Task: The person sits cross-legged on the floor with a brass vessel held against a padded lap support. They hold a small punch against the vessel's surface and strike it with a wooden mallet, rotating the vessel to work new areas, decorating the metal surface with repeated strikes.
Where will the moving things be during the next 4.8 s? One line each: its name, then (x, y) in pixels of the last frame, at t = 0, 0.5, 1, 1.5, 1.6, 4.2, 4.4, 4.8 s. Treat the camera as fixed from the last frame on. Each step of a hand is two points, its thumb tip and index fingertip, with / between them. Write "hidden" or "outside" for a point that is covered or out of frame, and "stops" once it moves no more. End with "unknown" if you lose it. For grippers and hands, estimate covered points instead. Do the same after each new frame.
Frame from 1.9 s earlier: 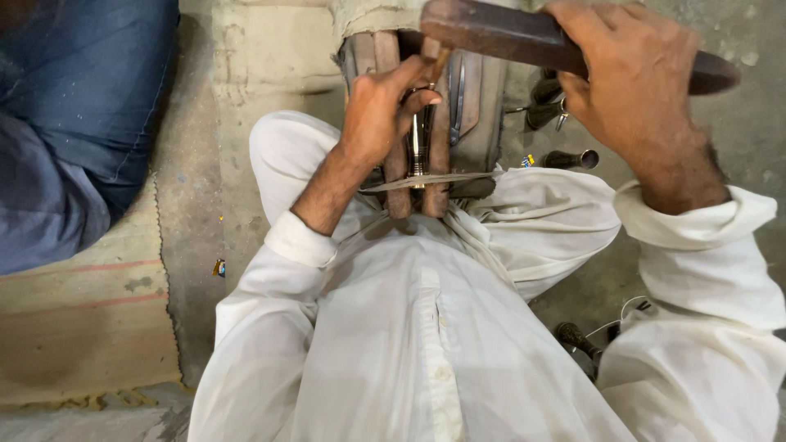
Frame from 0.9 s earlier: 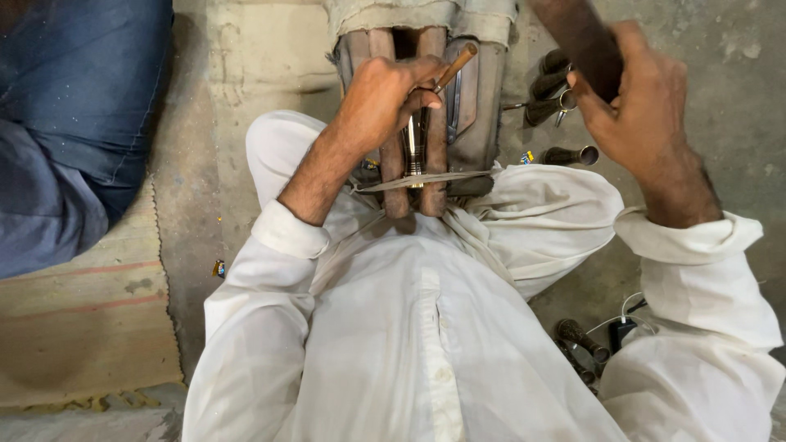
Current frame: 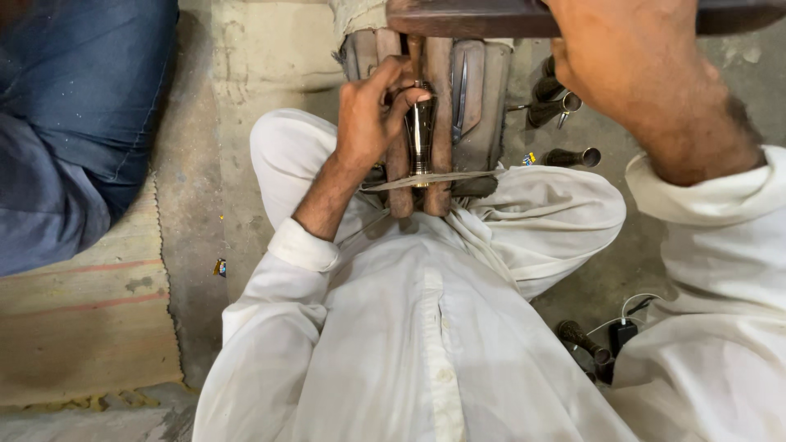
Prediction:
dark wooden mallet bar: (583, 15) (497, 1) (559, 11) (590, 35) (611, 45) (532, 13) (562, 26) (600, 44)
small wooden-handled punch: (416, 61) (397, 64) (396, 76) (427, 64) (438, 70) (424, 67) (439, 73) (415, 64)
left hand: (423, 86)/(412, 61) (426, 86)/(404, 74) (420, 81)/(404, 72) (437, 93)/(429, 66) (438, 96)/(435, 69) (431, 87)/(434, 55) (434, 96)/(444, 62) (431, 94)/(423, 66)
right hand: (566, 36)/(566, 10) (536, 15)/(544, 1) (543, 41)/outside (588, 58)/(584, 8) (604, 70)/(591, 25) (522, 48)/outside (555, 54)/outside (589, 70)/(586, 23)

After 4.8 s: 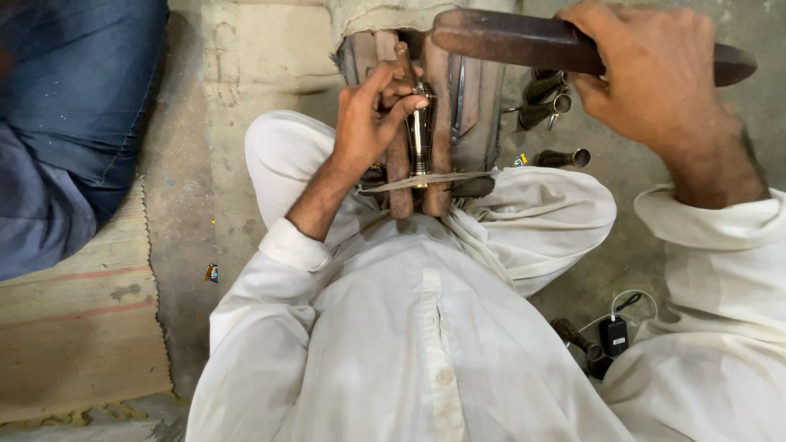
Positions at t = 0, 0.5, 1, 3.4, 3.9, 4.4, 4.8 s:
dark wooden mallet bar: (589, 48) (614, 46) (603, 62) hidden hidden (546, 25) (560, 28)
small wooden-handled punch: (408, 68) (445, 70) (453, 82) (374, 91) (373, 77) (403, 82) (401, 79)
left hand: (424, 97)/(415, 69) (440, 102)/(437, 71) (442, 112)/(443, 81) (408, 100)/(387, 92) (410, 83)/(393, 68) (420, 96)/(403, 82) (418, 98)/(397, 88)
right hand: (578, 74)/(576, 28) (606, 70)/(593, 27) (593, 91)/(603, 58) unknown

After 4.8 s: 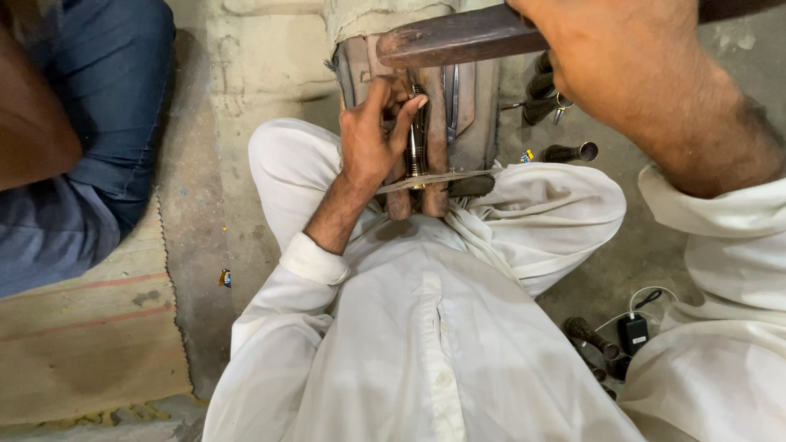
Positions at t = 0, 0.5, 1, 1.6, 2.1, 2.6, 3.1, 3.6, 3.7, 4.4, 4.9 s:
dark wooden mallet bar: (559, 22) (575, 30) (574, 39) (585, 65) (563, 82) (542, 123) (546, 154) (531, 149) (531, 129) (594, 63) (599, 84)
small wooden-handled punch: (403, 81) (398, 68) (428, 81) (445, 65) (459, 76) (469, 97) (475, 121) (409, 73) (406, 74) (453, 73) (462, 75)
left hand: (421, 99)/(399, 90) (414, 86)/(398, 75) (426, 100)/(417, 77) (430, 95)/(434, 59) (436, 109)/(443, 76) (442, 120)/(459, 93) (441, 129)/(456, 117) (424, 103)/(410, 72) (425, 104)/(407, 76) (446, 103)/(447, 67) (448, 108)/(452, 72)
right hand: (567, 35)/(547, 7) (567, 50)/(548, 11) (584, 73)/(584, 33) (575, 90)/(576, 41) (543, 115)/(559, 79) (533, 144)/(554, 119) (524, 169)/(550, 153) (508, 173)/(519, 148) (511, 153)/(525, 125) (585, 82)/(581, 39) (593, 104)/(594, 58)

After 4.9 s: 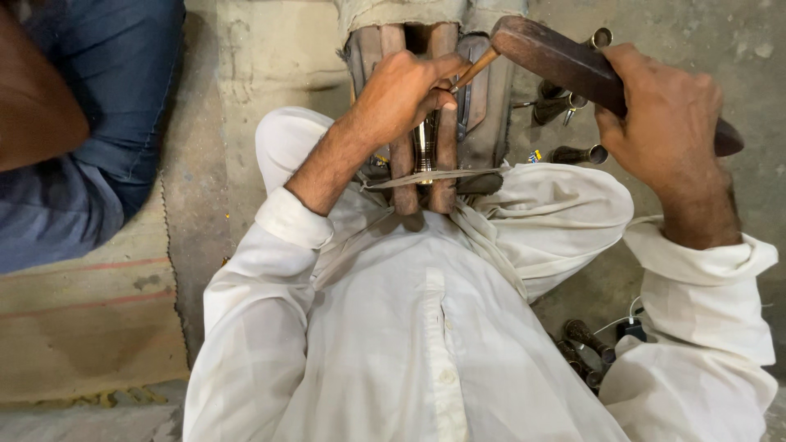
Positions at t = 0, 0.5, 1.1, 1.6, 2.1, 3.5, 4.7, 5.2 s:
dark wooden mallet bar: (612, 85) (603, 87) (582, 12) (538, 7) hidden (630, 70) hidden hidden
small wooden-handled punch: (473, 70) (460, 70) (413, 65) (415, 67) (419, 73) (432, 66) (392, 84) (385, 85)
left hand: (457, 102)/(463, 67) (448, 99)/(449, 64) (434, 82)/(420, 65) (437, 90)/(419, 74) (439, 95)/(427, 75) (440, 103)/(435, 62) (424, 97)/(400, 93) (421, 95)/(400, 91)
right hand: (604, 105)/(608, 58) (593, 105)/(595, 62) (571, 36)/(563, 5) (574, 20)/(571, 3) unknown

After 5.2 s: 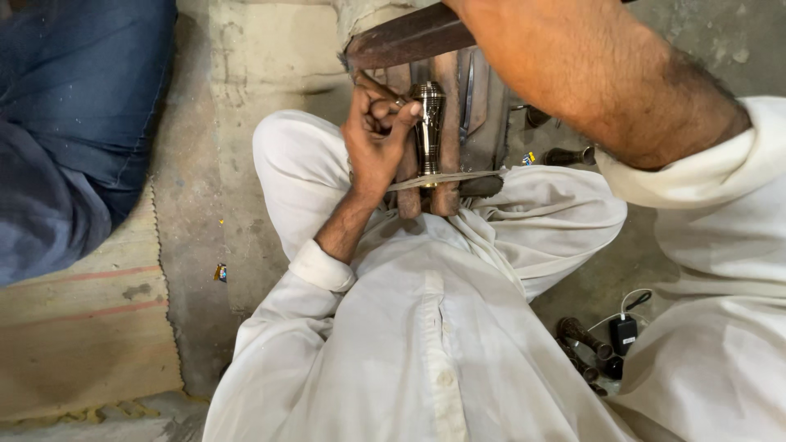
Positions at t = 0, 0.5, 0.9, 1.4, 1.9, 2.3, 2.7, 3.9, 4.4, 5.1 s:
dark wooden mallet bar: hidden (441, 39) (516, 66) (486, 161) (486, 156) (482, 155) (502, 147) (572, 63) (552, 96) (565, 103)
small wooden-handled punch: (379, 90) (379, 105) (351, 96) (420, 82) (427, 71) (371, 103) (383, 91) (434, 101) (384, 71) (462, 101)
left hand: (415, 99)/(394, 95) (412, 111)/(393, 103) (382, 115)/(367, 92) (433, 106)/(416, 70) (436, 97)/(415, 57) (379, 103)/(380, 86) (403, 116)/(392, 88) (436, 126)/(427, 99) (413, 108)/(401, 86) (448, 125)/(448, 99)

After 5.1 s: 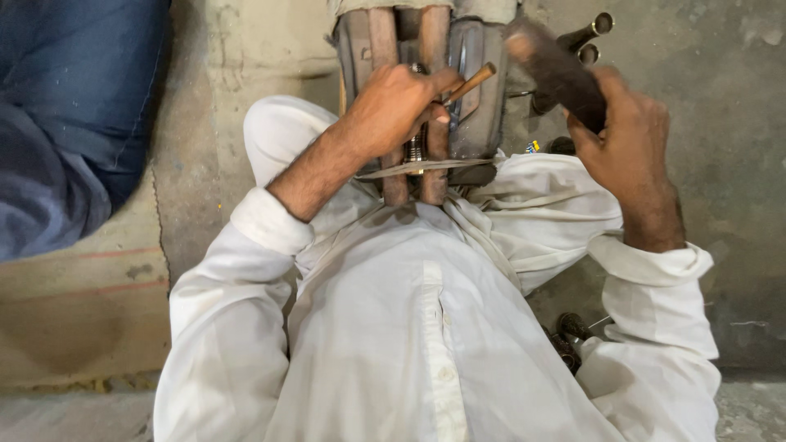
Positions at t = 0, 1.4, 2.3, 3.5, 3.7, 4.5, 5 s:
dark wooden mallet bar: (575, 88) (549, 67) (579, 75) (567, 87) (559, 103) (510, 20) (550, 2)
small wooden-handled punch: (467, 86) (404, 102) (444, 83) (471, 81) (466, 90) (387, 87) (408, 82)
left hand: (451, 111)/(452, 84) (423, 116)/(404, 105) (436, 110)/(431, 78) (451, 115)/(458, 81) (451, 124)/(459, 86) (416, 107)/(394, 96) (428, 105)/(406, 84)
right hand: (573, 113)/(584, 81) (561, 82)/(558, 56) (572, 96)/(572, 60) (562, 117)/(580, 86) (562, 128)/(572, 97) (529, 49)/outside (549, 29)/outside

